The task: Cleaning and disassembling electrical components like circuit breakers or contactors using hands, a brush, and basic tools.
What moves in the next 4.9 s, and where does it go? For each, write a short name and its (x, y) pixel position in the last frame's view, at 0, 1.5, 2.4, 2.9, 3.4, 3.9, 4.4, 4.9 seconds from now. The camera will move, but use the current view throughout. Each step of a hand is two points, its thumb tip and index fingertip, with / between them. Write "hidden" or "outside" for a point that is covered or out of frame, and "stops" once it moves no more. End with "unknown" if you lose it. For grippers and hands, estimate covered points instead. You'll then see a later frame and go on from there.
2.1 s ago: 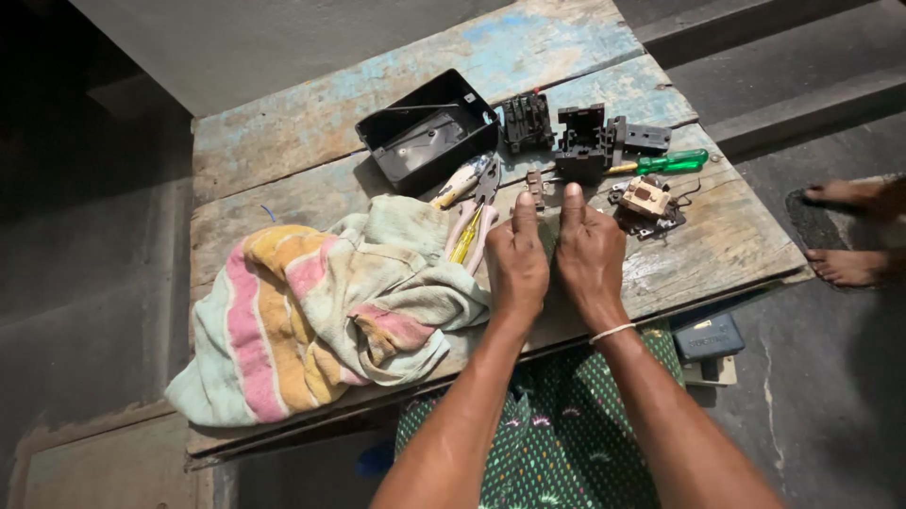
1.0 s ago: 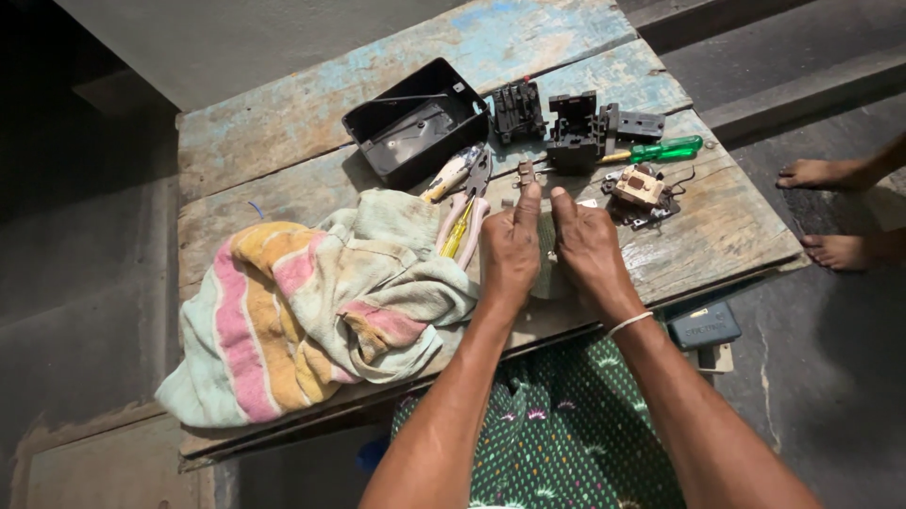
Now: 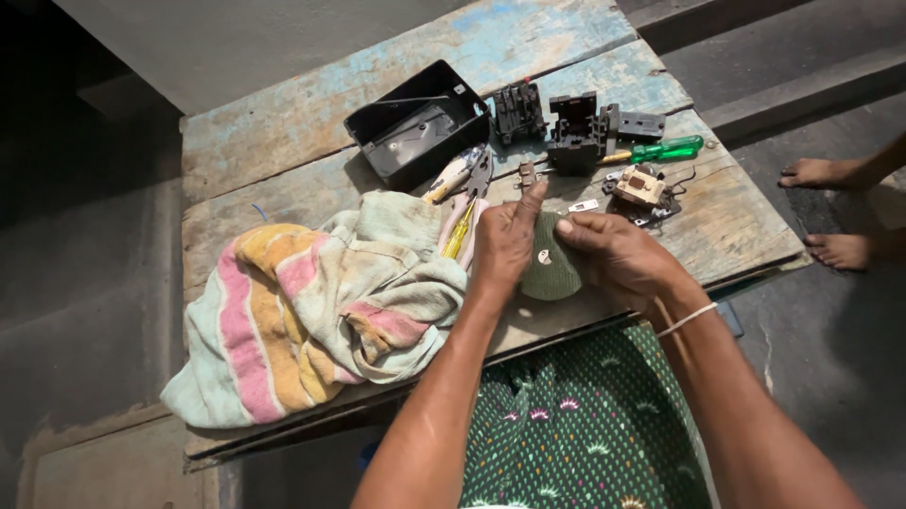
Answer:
dark green abrasive disc: (548, 257) (553, 245) (552, 239) (547, 235) (545, 233) (546, 241) (553, 249) (533, 214)
left hand: (540, 186)/(520, 240) (548, 215)/(551, 212) (549, 231)/(553, 217) (543, 227)/(542, 214) (538, 228)/(533, 216) (542, 234)/(544, 226) (558, 233)/(554, 213) (544, 222)/(540, 204)
right hand: (565, 222)/(552, 237) (570, 224)/(559, 220) (562, 239)/(563, 223) (551, 236)/(573, 222) (547, 237)/(566, 227) (558, 239)/(559, 227) (572, 232)/(546, 234) (564, 231)/(559, 222)

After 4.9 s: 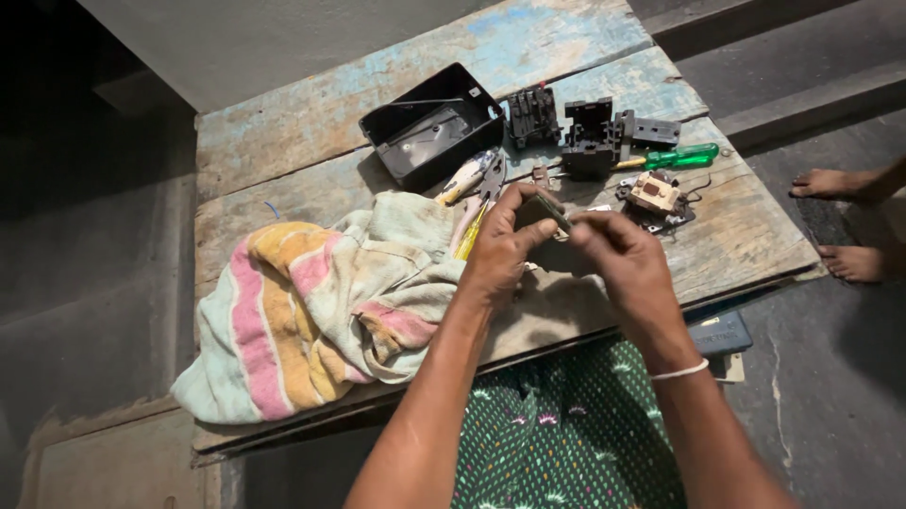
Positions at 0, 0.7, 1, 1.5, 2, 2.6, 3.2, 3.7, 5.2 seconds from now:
dark green abrasive disc: (545, 216) (559, 220) (567, 251) (560, 247) (559, 242) (560, 240) (557, 229) (559, 236) (506, 164)
left hand: (557, 225)/(553, 206) (560, 224)/(565, 202) (562, 228)/(563, 198) (557, 236)/(554, 227) (550, 236)/(542, 229) (558, 243)/(556, 222) (550, 226)/(545, 216) (559, 230)/(556, 212) (511, 159)/(520, 147)
right hand: (577, 233)/(571, 224) (593, 222)/(576, 229) (581, 244)/(569, 222) (573, 242)/(574, 229) (570, 242)/(580, 230) (574, 236)/(571, 227) (568, 239)/(584, 229) (580, 238)/(572, 231) (626, 238)/(623, 240)

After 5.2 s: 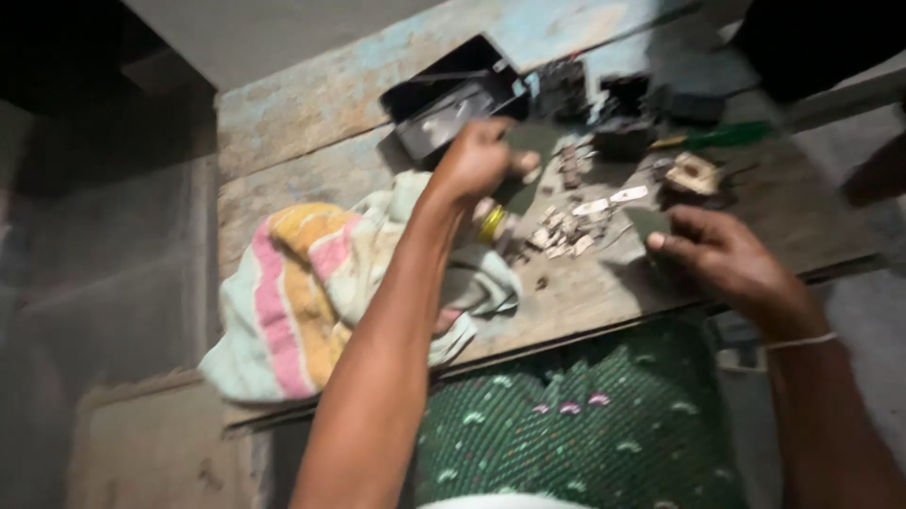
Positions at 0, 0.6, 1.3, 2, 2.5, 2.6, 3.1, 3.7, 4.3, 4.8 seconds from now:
dark green abrasive disc: (525, 161) (615, 19) (643, 31) (643, 31) (643, 31) (643, 31) (643, 31) (643, 31) (643, 31) (538, 183)
small abrasive disc fragment: (647, 226) (627, 211) (640, 200) (634, 221) (635, 234) (632, 240) (632, 240) (632, 240) hidden hidden
left hand: (531, 155)/(540, 143) (599, 21)/(605, 20) (615, 88)/(635, 71) (572, 255)/(586, 221) (563, 259)/(572, 226) (549, 263)/(556, 232) (524, 260)/(541, 233) (510, 260)/(521, 237) (520, 272)/(521, 236) (507, 228)/(515, 206)
right hand: (651, 239)/(646, 241) (629, 236)/(645, 217) (636, 243)/(649, 210) (629, 255)/(651, 217) (626, 264)/(658, 237) (639, 248)/(659, 223) (561, 269)/(563, 232) (556, 258)/(544, 231) (560, 243)/(563, 212) (557, 200)/(561, 198)

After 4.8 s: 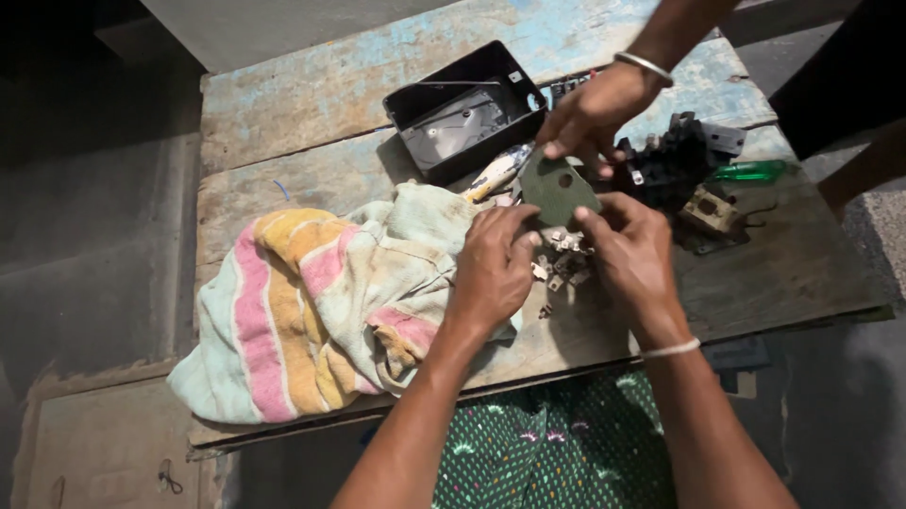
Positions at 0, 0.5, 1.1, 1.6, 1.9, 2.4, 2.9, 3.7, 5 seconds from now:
dark green abrasive disc: (558, 189) (563, 245) (627, 265) (697, 275) (660, 277) (684, 277) stops
beige contactor coil with wires: (709, 211) (709, 211) (709, 211) (709, 211) (709, 211) (709, 211) (706, 202) (694, 213) (754, 189)
left hand: (523, 238)/(532, 213) (539, 252)/(531, 209) (521, 290)/(530, 257) (625, 309)/(631, 262) (606, 301)/(605, 251) (633, 314)/(632, 265) (640, 310)/(641, 257) (685, 247)/(682, 195) (667, 237)/(663, 193)
right hand: (579, 211)/(582, 208) (591, 272)/(593, 238) (661, 289)/(664, 260) (735, 289)/(742, 266) (675, 292)/(702, 266) (718, 240)/(740, 227) (697, 238)/(723, 185) (707, 243)/(713, 192) (731, 210)/(744, 188)

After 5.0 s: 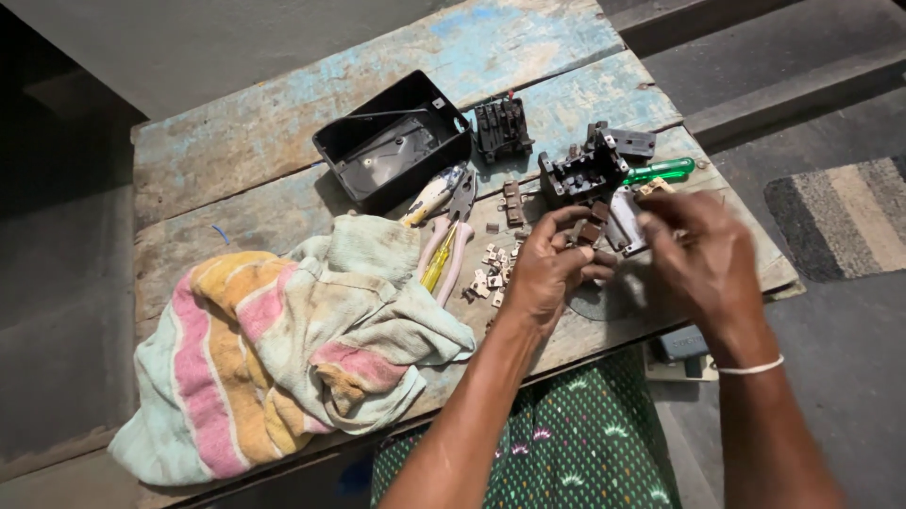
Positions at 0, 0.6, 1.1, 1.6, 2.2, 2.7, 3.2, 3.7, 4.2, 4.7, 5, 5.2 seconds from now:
brown contact carrier piece: (590, 230) (575, 235) (568, 229) (568, 233) (573, 239) (588, 242) (597, 264) (512, 265) (497, 303) (498, 335) (457, 334) (450, 330)
left hand: (592, 253)/(587, 211) (569, 267)/(566, 210) (559, 260)/(556, 201) (559, 253)/(562, 219) (571, 261)/(571, 224) (566, 260)/(583, 233) (540, 291)/(527, 250) (438, 334)/(438, 321) (461, 339)/(467, 312) (413, 353)/(422, 329) (430, 352)/(421, 336) (423, 346)/(423, 321)
right hand: (646, 222)/(656, 200) (578, 238)/(588, 214) (584, 237)/(594, 219) (617, 209)/(604, 217) (673, 239)/(661, 224) (648, 243)/(641, 235) (612, 242)/(603, 232) (519, 261)/(508, 247) (492, 306)/(497, 280) (503, 350)/(501, 324) (463, 350)/(459, 326) (457, 343)/(452, 320)

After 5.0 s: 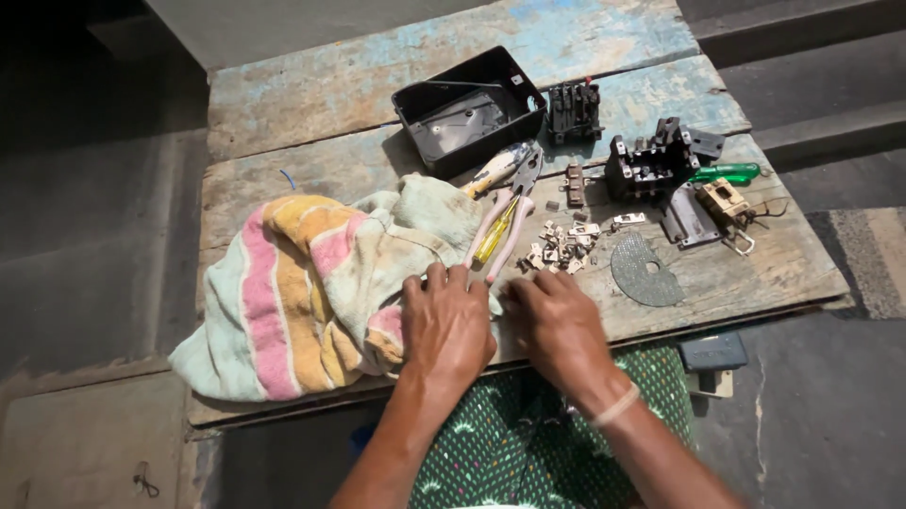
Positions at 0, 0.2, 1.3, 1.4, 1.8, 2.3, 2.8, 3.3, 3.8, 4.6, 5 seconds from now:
brown contact carrier piece: (511, 300) (507, 293) (522, 272) (502, 271) (540, 298) (565, 300) (558, 292) (531, 285) (500, 291) (543, 294) (551, 302)
left hand: (484, 313)/(476, 296) (479, 305)/(481, 282) (480, 314)/(492, 306) (483, 324)/(486, 311) (500, 310)/(504, 287) (527, 324)/(537, 279) (493, 307)/(501, 295) (479, 293)/(485, 270) (472, 293)/(483, 263) (470, 285)/(481, 257) (468, 287)/(483, 262)
right hand: (515, 316)/(514, 292) (512, 307)/(511, 284) (522, 280)/(519, 260) (509, 276)/(501, 256) (551, 309)/(540, 283) (585, 322)/(567, 285) (552, 305)/(553, 280) (526, 297)/(525, 279) (508, 292)/(502, 276) (547, 304)/(540, 278) (560, 321)/(548, 286)

